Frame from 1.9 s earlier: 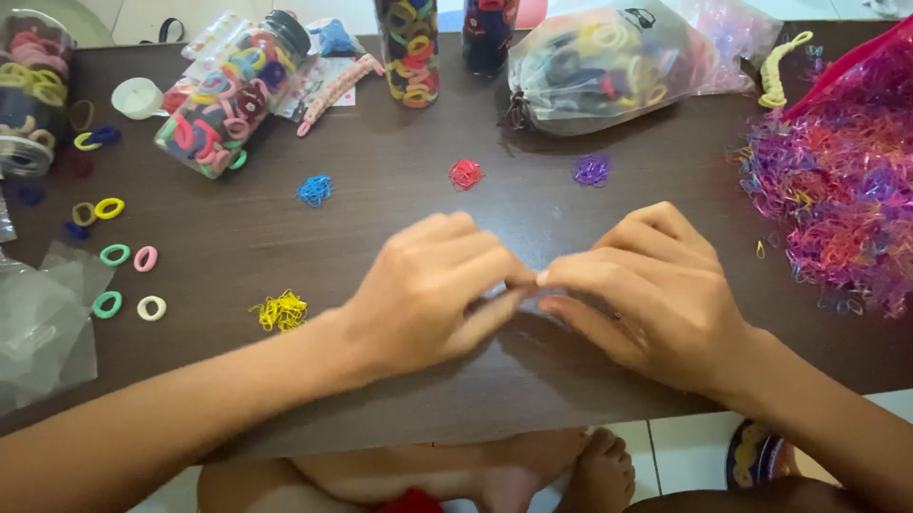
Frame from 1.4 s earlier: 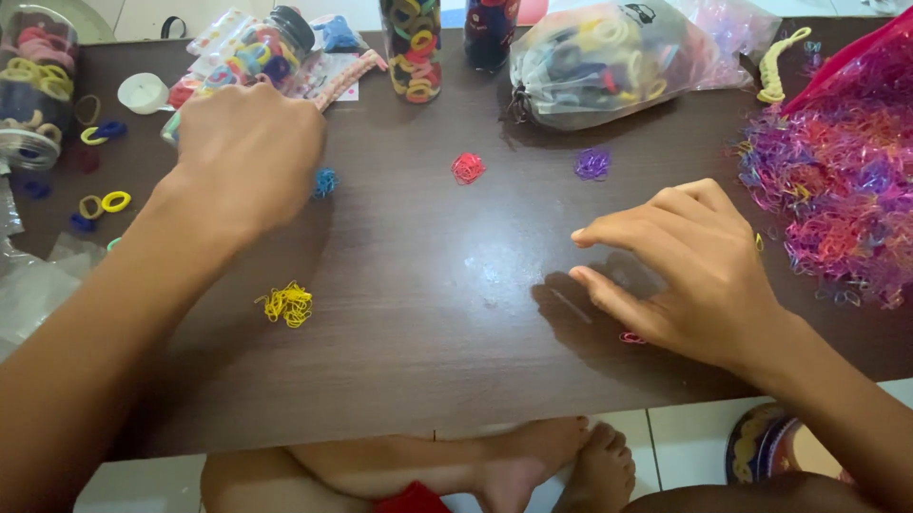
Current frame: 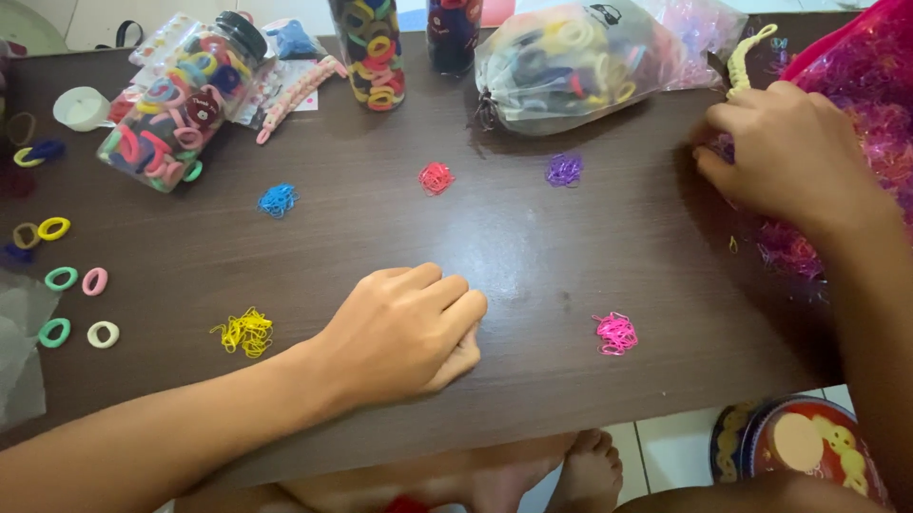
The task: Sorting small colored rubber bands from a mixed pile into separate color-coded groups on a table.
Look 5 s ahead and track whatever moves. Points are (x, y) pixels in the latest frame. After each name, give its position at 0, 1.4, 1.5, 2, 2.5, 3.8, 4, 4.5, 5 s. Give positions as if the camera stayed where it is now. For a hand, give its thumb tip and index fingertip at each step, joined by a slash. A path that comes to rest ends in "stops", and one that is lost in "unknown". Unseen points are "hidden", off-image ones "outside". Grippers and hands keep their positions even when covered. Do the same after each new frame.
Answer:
left hand: (464, 315)/(458, 318) (453, 245)/(445, 182) (443, 233)/(429, 171) (444, 249)/(428, 170) (492, 351)/(500, 326) (484, 345)/(497, 324) (483, 346)/(498, 322) (480, 348)/(494, 324) (483, 347)/(491, 327)
right hand: (710, 151)/(722, 134) (555, 313)/(545, 280) (560, 314)/(551, 283) (614, 228)/(615, 208) (737, 117)/(729, 118) (739, 153)/(745, 130) (737, 152)/(743, 135) (749, 128)/(761, 119) (702, 182)/(711, 176)

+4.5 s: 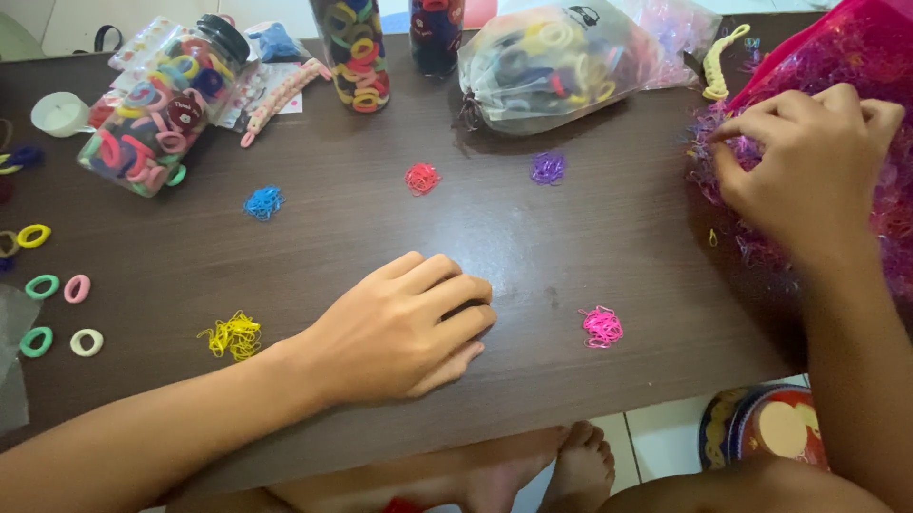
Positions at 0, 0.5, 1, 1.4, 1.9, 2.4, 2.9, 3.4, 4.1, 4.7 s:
left hand: (474, 343)/(488, 319) (477, 343)/(484, 322) (477, 343)/(488, 321) (476, 344)/(486, 325) (474, 344)/(486, 323) (477, 344)/(490, 323) (478, 342)/(487, 325) (501, 361)/(508, 343) (484, 270)/(473, 253) (463, 315)/(484, 301)
right hand: (731, 126)/(742, 117) (688, 178)/(696, 172) (678, 174)/(683, 164) (686, 169)/(692, 156) (585, 169)/(584, 153) (661, 192)/(655, 165) (651, 176)/(643, 174) (675, 160)/(661, 162) (665, 159)/(661, 158) (632, 151)/(629, 160)

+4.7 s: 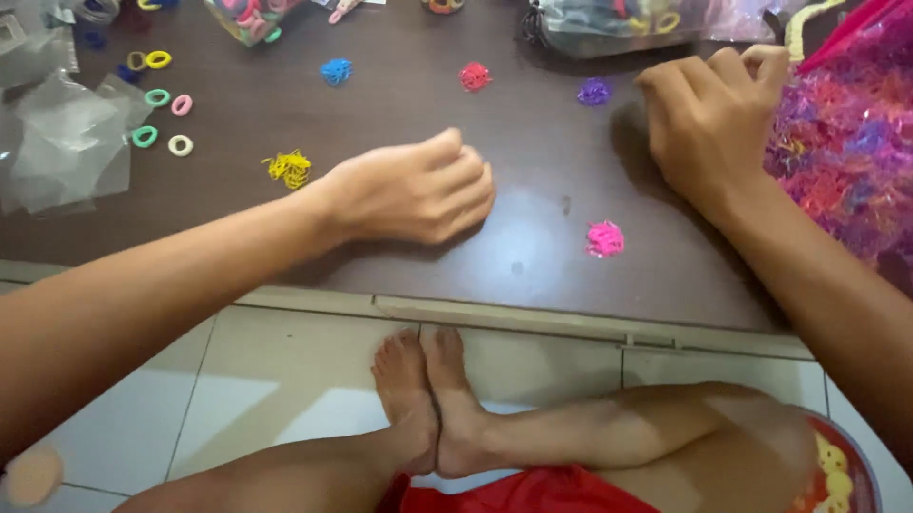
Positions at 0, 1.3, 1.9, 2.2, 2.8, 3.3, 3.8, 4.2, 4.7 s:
small yellow rubber band: hidden hidden hidden (721, 142) (723, 145) (575, 106) (353, 65) (251, 163) hidden
left hand: (463, 183)/(483, 173) (562, 164)/(549, 142) (561, 178)/(553, 152) (558, 171)/(556, 150) (554, 171)/(555, 154) (553, 156)/(549, 146) (332, 71)/(330, 67) (234, 172)/(239, 164) (241, 165)/(229, 137)
right hand: (654, 63)/(649, 72) (581, 142)/(589, 124) (619, 100)/(617, 96) (739, 28)/(728, 20) (731, 185)/(735, 201) (572, 155)/(578, 159) (575, 155)/(581, 144) (587, 134)/(592, 132) (671, 100)/(673, 93)

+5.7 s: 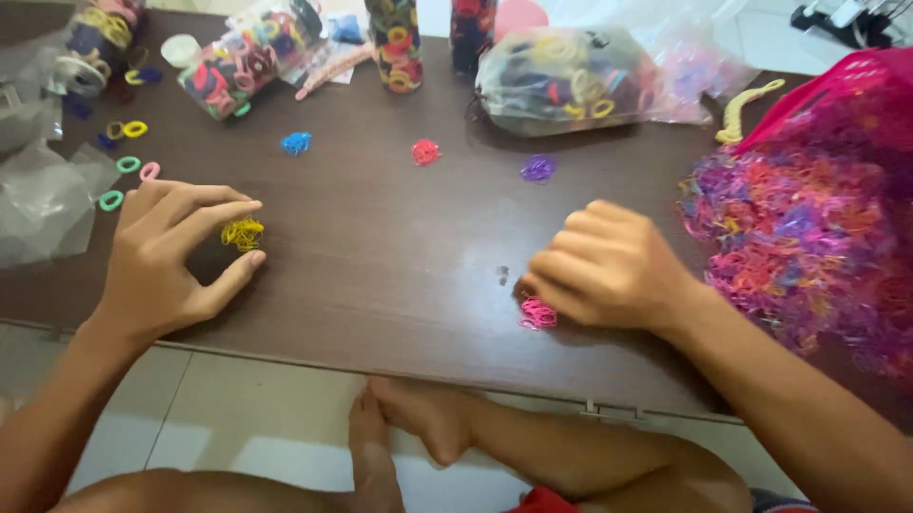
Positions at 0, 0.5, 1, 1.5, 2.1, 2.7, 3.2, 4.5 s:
left hand: (254, 253)/(252, 213) (247, 249)/(233, 206) (242, 268)/(229, 218) (276, 257)/(252, 197) (294, 272)/(251, 191) (605, 223)/(604, 204) (600, 238)/(604, 220) (591, 242)/(596, 225)
right hand: (527, 265)/(546, 272) (547, 240)/(563, 257) (572, 220)/(583, 230) (753, 143)/(748, 141) (742, 177)/(741, 170) (750, 227)/(754, 222) (746, 227)/(760, 216) (604, 293)/(600, 294)

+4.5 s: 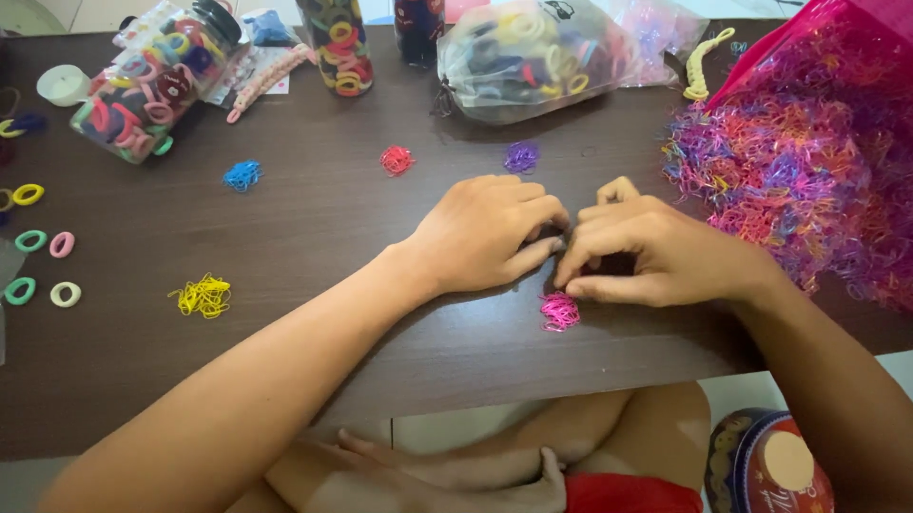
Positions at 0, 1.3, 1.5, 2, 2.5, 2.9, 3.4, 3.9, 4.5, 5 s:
left hand: (550, 243)/(552, 225) (560, 264)/(549, 234) (560, 264)/(549, 234) (558, 205)/(544, 170) (413, 109)/(411, 104) (182, 111)/(174, 116) (195, 87)/(190, 77) (412, 84)/(408, 74) (526, 230)/(520, 227) (524, 226)/(517, 227)
right hand: (572, 295)/(569, 296) (659, 121)/(677, 112) (663, 113)/(678, 104) (579, 184)/(573, 180) (572, 183)/(572, 168) (593, 156)/(593, 152) (633, 121)/(628, 123) (718, 111)/(710, 104) (667, 137)/(678, 126) (679, 142)/(691, 122)

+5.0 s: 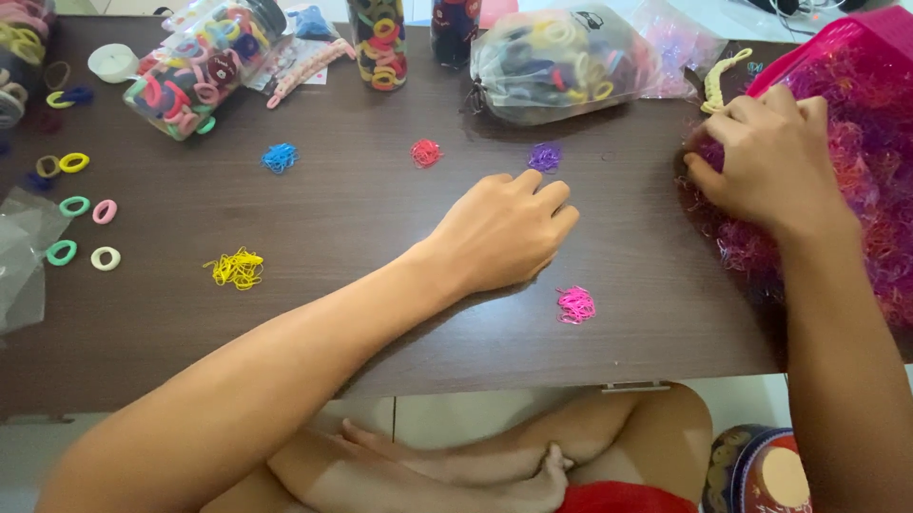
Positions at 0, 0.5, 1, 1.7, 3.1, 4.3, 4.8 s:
left hand: (548, 225)/(541, 225) (548, 225)/(543, 222) (546, 225)/(541, 223) (548, 226)/(543, 222) (569, 202)/(555, 204) (398, 122)/(401, 126) (491, 106)/(493, 96)
right hand: (694, 157)/(706, 140) (704, 142)/(710, 138) (704, 177)/(694, 161) (695, 156)/(698, 153) (588, 198)/(584, 191) (624, 158)/(622, 139) (619, 168)/(627, 163)

